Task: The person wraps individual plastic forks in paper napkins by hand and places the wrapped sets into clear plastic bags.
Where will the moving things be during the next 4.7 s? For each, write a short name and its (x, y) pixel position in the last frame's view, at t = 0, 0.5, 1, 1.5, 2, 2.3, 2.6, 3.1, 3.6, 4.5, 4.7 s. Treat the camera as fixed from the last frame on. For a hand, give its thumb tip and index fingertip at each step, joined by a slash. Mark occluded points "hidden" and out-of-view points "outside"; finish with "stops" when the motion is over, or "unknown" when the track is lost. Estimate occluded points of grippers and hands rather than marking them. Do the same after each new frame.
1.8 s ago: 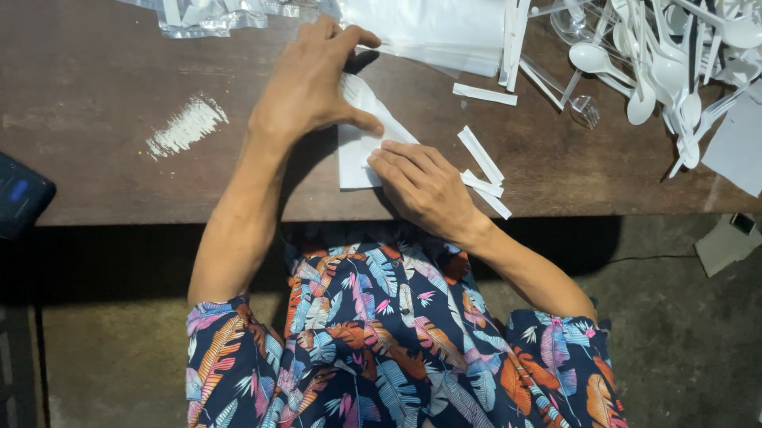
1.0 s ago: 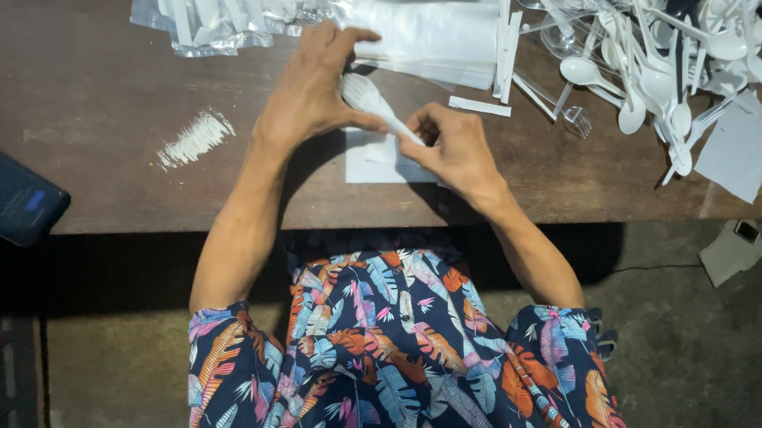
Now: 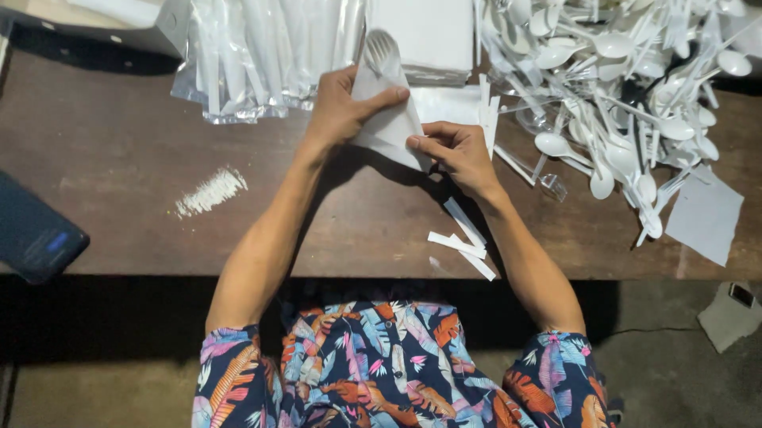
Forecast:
white plastic cutlery in paper napkin: (388, 105) (382, 105) (390, 121) (385, 136) (397, 128) (400, 117) (417, 98) (403, 119) (407, 125) (407, 97) (405, 92)
left hand: (404, 95)/(390, 83) (397, 87)/(382, 88) (408, 110)/(398, 92) (389, 80)/(375, 59) (409, 118)/(399, 99) (388, 101)/(380, 72) (371, 76)/(370, 65) (400, 142)/(405, 116) (408, 135)/(419, 99) (395, 75)/(394, 83) (389, 70)/(390, 77)
right hand: (411, 139)/(409, 138) (438, 132)/(427, 127) (403, 139)/(402, 138) (399, 152)/(400, 155) (411, 145)/(410, 136) (417, 136)/(418, 134) (438, 121)/(439, 121) (425, 139)/(424, 132) (418, 151)/(413, 143) (447, 109)/(422, 119) (413, 129)/(414, 123)

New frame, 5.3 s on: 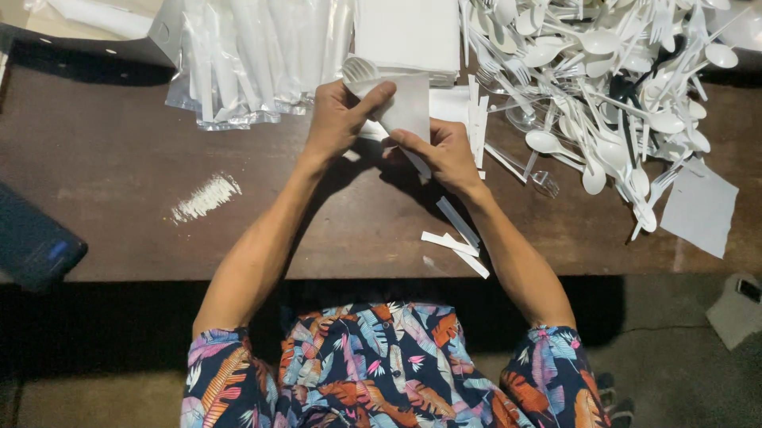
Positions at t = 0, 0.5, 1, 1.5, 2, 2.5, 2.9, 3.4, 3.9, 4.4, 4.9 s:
white plastic cutlery in paper napkin: (399, 109) (411, 96) (404, 101) (402, 106) (405, 95) (351, 53) (399, 94) (398, 101) (397, 104) stops
left hand: (390, 87)/(377, 108) (424, 110)/(412, 119) (347, 51)/(349, 44) (389, 89)/(386, 101) (406, 97)/(389, 107) (337, 48)/(336, 61) (395, 95)/(392, 100) (408, 107)/(395, 97) (406, 113)/(398, 89) (407, 112)/(395, 78) (411, 97)/(423, 105)
right hand: (393, 134)/(390, 142) (402, 124)/(405, 133) (402, 126)/(394, 132) (396, 130)/(390, 136) (399, 122)/(398, 129) (399, 132)/(398, 121) (417, 131)/(412, 109) (413, 121)/(412, 105) (405, 129)/(409, 107) (406, 131)/(419, 102) (401, 130)/(422, 110)

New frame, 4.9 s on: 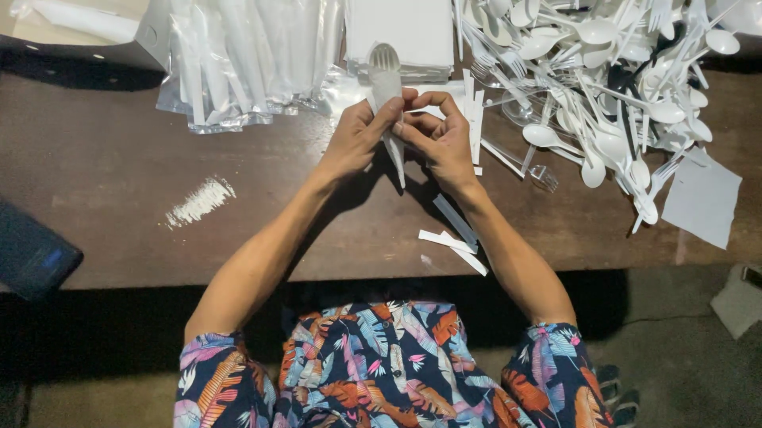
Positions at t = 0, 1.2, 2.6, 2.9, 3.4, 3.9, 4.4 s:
white plastic cutlery in paper napkin: (388, 105) (385, 102) (388, 100) (388, 102) (366, 79) (352, 78) (395, 139)
left hand: (403, 93)/(416, 100) (396, 94)/(417, 82) (388, 91)/(411, 92) (390, 91)/(411, 91) (363, 68)/(389, 78) (350, 64)/(367, 45) (408, 136)/(393, 63)
right hand: (395, 127)/(416, 106) (386, 138)/(379, 130) (390, 136)/(384, 132) (389, 134)/(382, 131) (382, 133)/(365, 139) (396, 130)/(388, 126) (413, 121)/(400, 120)

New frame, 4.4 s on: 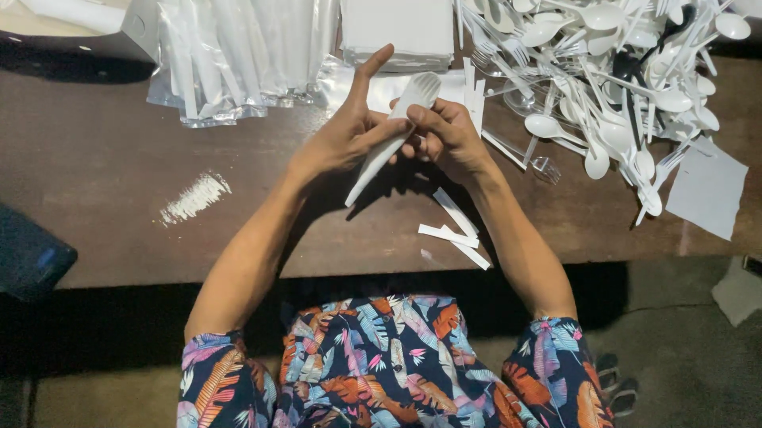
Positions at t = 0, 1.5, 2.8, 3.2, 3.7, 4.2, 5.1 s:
white plastic cutlery in paper napkin: (393, 131) (445, 76) (463, 87) (433, 108) (421, 119) (439, 98) (435, 115)
clear plastic bag: (387, 90) (409, 108) (398, 60) (392, 71) (385, 96) (379, 101) (373, 106)
left hand: (406, 128)/(390, 51) (393, 116)/(393, 102) (373, 75)/(369, 58) (374, 75)/(371, 74) (389, 91)/(377, 84) (383, 88)/(374, 63) (374, 84)/(381, 85)
right hand: (411, 112)/(398, 112) (462, 65)/(458, 67) (478, 71)/(470, 61) (445, 93)/(430, 78) (428, 109)/(417, 97) (454, 89)/(441, 66) (445, 111)/(427, 90)

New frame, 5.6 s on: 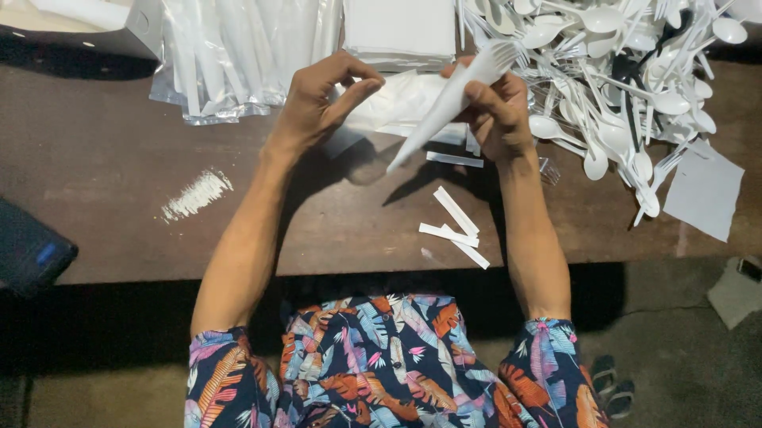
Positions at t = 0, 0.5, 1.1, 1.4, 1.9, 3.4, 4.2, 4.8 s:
white plastic cutlery in paper napkin: (452, 100) (494, 61) (451, 77) (437, 88) (429, 89) (375, 105) (368, 119) (376, 120)
left hand: (377, 86)/(379, 80) (376, 82)/(379, 79) (392, 102)/(384, 84) (398, 122)/(385, 63) (391, 116)/(386, 88) (390, 109)/(385, 82) (390, 106)/(388, 90) (390, 130)/(383, 102)
right hand: (468, 89)/(464, 68) (526, 55)/(524, 28) (480, 72)/(485, 49) (470, 80)/(472, 58) (450, 91)/(451, 71) (417, 102)/(421, 94) (404, 123)/(413, 102) (441, 97)/(441, 94)

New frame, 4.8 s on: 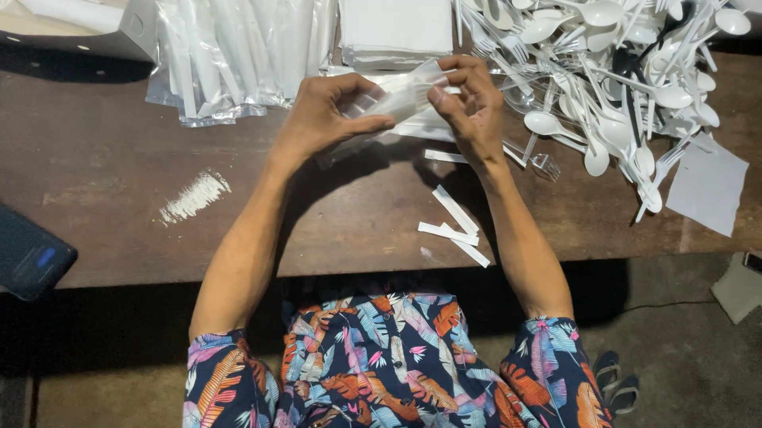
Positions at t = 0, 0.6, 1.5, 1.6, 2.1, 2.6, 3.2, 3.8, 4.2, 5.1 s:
white plastic cutlery in paper napkin: (371, 117) (387, 121) (418, 68) (417, 70) (408, 72) (406, 80) (393, 82) (392, 91) (391, 85) (400, 88)
clear plastic bag: (381, 109) (387, 114) (424, 58) (423, 59) (411, 62) (403, 72) (399, 79) (397, 88) (393, 81) (398, 78)
left hand: (386, 126)/(379, 98) (392, 135)/(384, 108) (343, 59)/(327, 34) (370, 73)/(367, 67) (359, 60)/(346, 71) (378, 81)/(372, 76) (369, 74)/(360, 73) (371, 85)/(361, 81) (368, 78)/(357, 74) (378, 88)/(369, 77)
right hand: (437, 92)/(437, 89) (451, 74)/(444, 78) (475, 57)/(489, 48) (474, 58)/(488, 49) (465, 67)/(477, 62) (457, 73)/(465, 77) (455, 120)/(475, 102) (496, 94)/(516, 106) (507, 74)/(511, 85) (462, 68)/(476, 63)

